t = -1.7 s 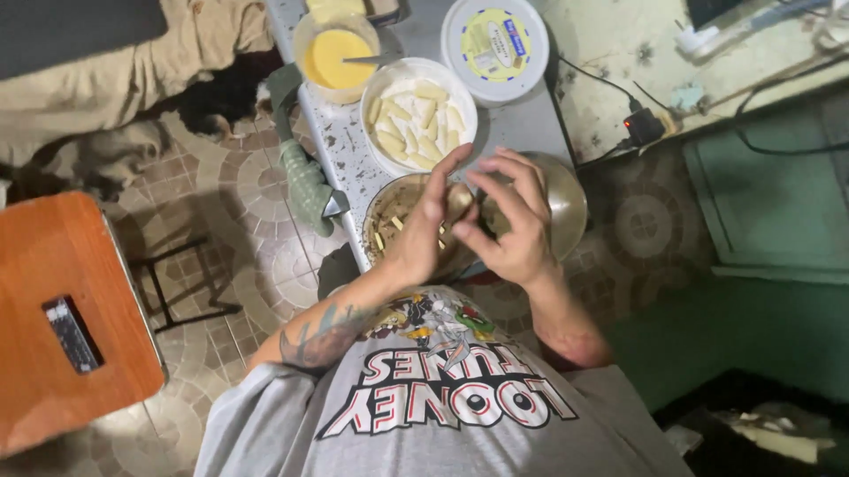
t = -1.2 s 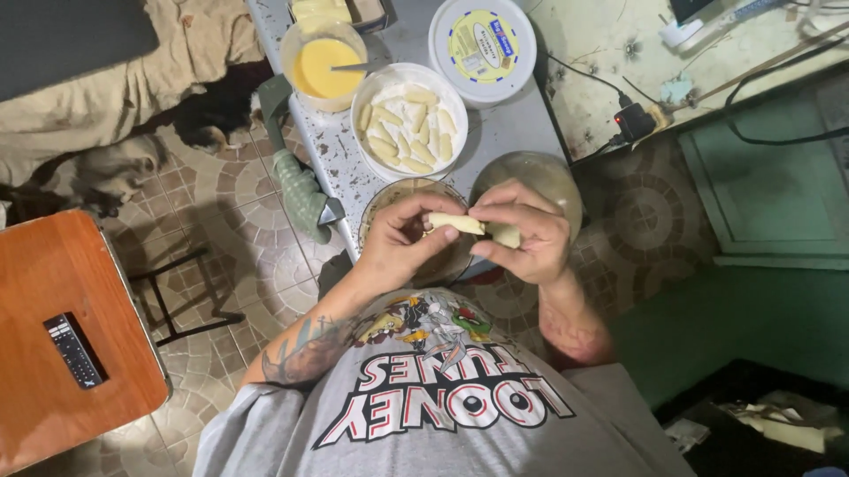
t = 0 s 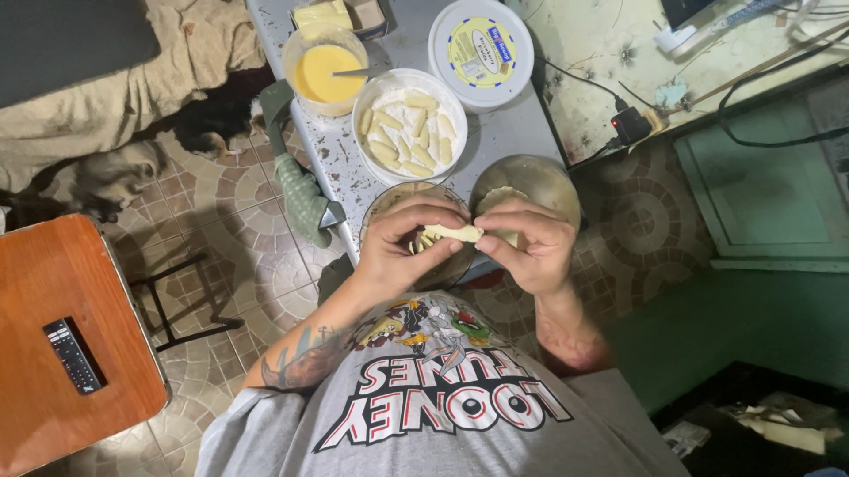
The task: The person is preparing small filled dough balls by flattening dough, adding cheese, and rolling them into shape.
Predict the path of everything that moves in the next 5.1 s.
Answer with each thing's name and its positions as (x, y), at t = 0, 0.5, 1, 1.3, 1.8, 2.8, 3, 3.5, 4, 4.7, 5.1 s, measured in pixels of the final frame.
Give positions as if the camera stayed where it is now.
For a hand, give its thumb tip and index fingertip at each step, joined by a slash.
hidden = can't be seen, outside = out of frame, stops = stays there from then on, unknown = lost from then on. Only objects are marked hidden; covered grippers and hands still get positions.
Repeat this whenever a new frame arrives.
small rolled dough piece: (454, 233) (453, 227) (456, 230) (455, 225) (451, 216) (452, 221) (451, 218) (457, 238) (446, 233) (441, 228) (438, 229)
left hand: (466, 242)/(463, 222) (466, 235)/(463, 217) (468, 237)/(469, 220) (468, 234)/(464, 202) (469, 232)/(459, 183) (453, 221)/(455, 199) (450, 218)/(453, 198) (455, 241)/(452, 202) (447, 220)/(454, 207) (454, 236)/(451, 209) (459, 234)/(459, 214)
right hand: (473, 236)/(474, 218) (479, 232)/(483, 207) (485, 223)/(476, 213) (480, 222)/(473, 203) (473, 219)/(458, 209) (458, 226)/(458, 218) (458, 227)/(455, 217) (455, 245)/(457, 230) (452, 237)/(452, 216) (457, 228)/(455, 218) (456, 228)/(459, 227)

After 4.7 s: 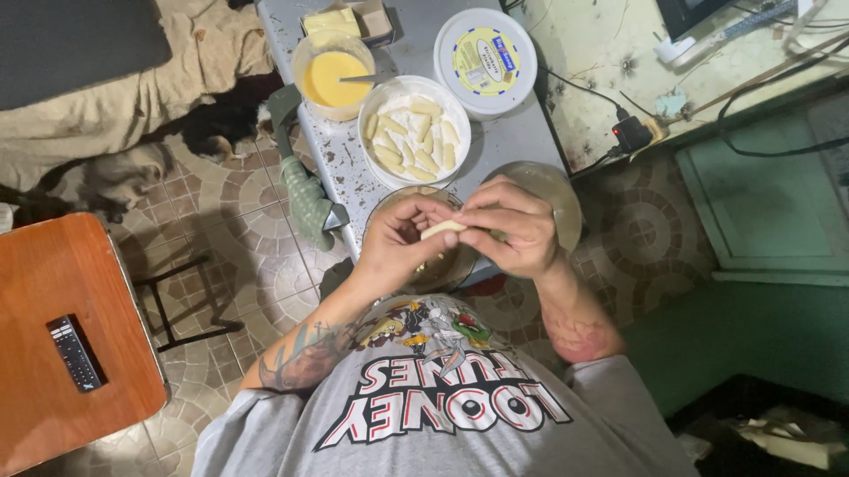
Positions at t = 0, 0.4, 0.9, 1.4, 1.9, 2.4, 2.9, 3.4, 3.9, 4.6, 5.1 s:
small rolled dough piece: (443, 229) (441, 229) (459, 249) (461, 242) (447, 239) (449, 238) (446, 235) (445, 233) (465, 224) hidden hidden
left hand: (456, 237)/(454, 211) (461, 235)/(461, 215) (455, 252)/(463, 237) (455, 248)/(463, 233) (458, 247)/(455, 190) (458, 248)/(460, 206) (459, 243)/(461, 221) (461, 239)/(459, 207) (436, 217)/(444, 172) (394, 180)/(456, 145) (386, 176)/(452, 148)
right hand: (459, 228)/(457, 219) (458, 229)/(461, 227) (466, 249)/(457, 235) (463, 251)/(459, 228) (463, 256)/(453, 224) (475, 228)/(468, 209) (471, 236)/(468, 219) (465, 242)/(465, 217) (456, 231)/(455, 208) (399, 314)/(394, 217) (401, 321)/(387, 225)

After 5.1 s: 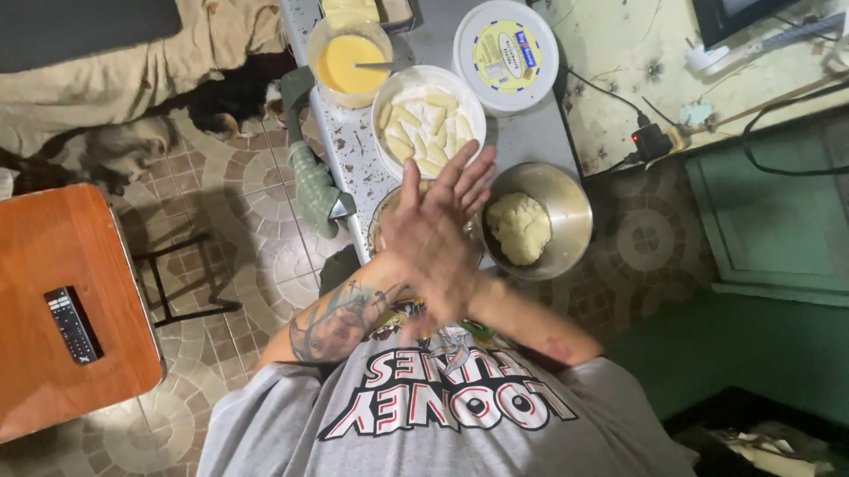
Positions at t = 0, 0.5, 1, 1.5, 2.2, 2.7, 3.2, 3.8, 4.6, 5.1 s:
small rolled dough piece: hidden (439, 205) (445, 205) (447, 202) (460, 207) hidden hidden hidden hidden hidden
glass plate with cheese strips: (411, 232) (411, 232) (411, 232) (411, 232) (411, 232) (411, 232) (411, 232) (411, 232) (417, 241) (307, 160)
steel bowl of dough: (536, 221) (536, 221) (536, 221) (536, 221) (536, 221) (536, 221) (544, 202) (530, 215) (550, 188) (550, 188)
left hand: (404, 165)/(473, 140) (405, 157)/(458, 154) (418, 155)/(469, 165) (419, 157)/(467, 163) (424, 160)/(479, 146) (420, 182)/(467, 171) (442, 96)/(447, 113) (355, 224)/(356, 243) (367, 261)/(364, 254) (253, 204)/(252, 203)
right hand: (408, 314)/(401, 215) (458, 237)/(462, 139) (440, 249)/(441, 177) (446, 244)/(450, 179) (466, 248)/(481, 147) (396, 298)/(396, 209) (535, 262)/(567, 232) (553, 263)/(563, 274) (489, 282)/(491, 276) (537, 221)/(540, 213)

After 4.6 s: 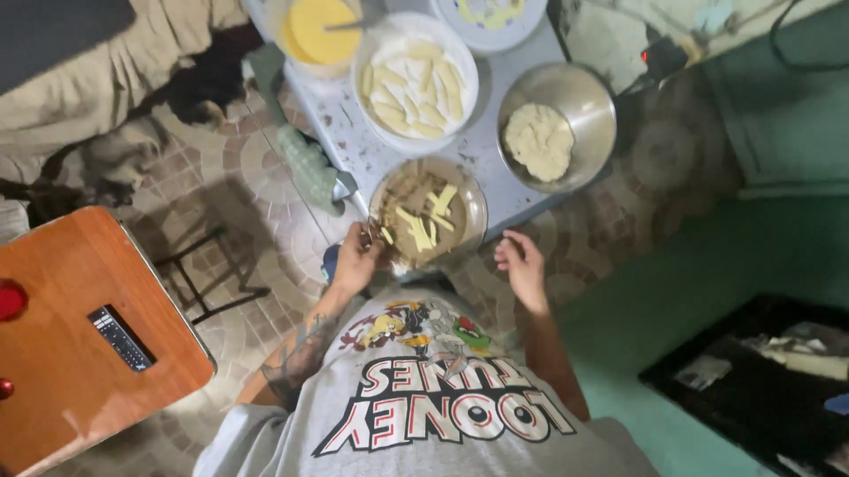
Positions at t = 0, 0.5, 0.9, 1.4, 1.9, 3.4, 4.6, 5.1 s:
glass plate with cheese strips: (427, 212) (301, 153) outside outside outside hidden hidden outside
white lid with yellow label: (488, 8) (488, 8) (488, 8) outside outside (400, 207) hidden hidden
white tub of breadcrumbs: (488, 19) (488, 19) (488, 19) outside outside (491, 37) (429, 203) (429, 203)
white bowl of flour and dough rolls: (415, 80) (415, 80) (415, 80) (415, 80) (415, 80) (415, 80) (415, 80) (439, 64)
left hand: (380, 240)/(377, 234) (257, 208)/(256, 208) outside outside outside (399, 265)/(410, 251) (308, 280)/(316, 283) (309, 246)/(314, 239)
right hand: (506, 239)/(507, 232) (548, 172)/(550, 162) (520, 75)/(539, 62) (524, 20)/(526, 35) (546, 2)/(552, 13) (560, 77)/(567, 73) (487, 69)/(503, 42) (482, 44)/(487, 42)

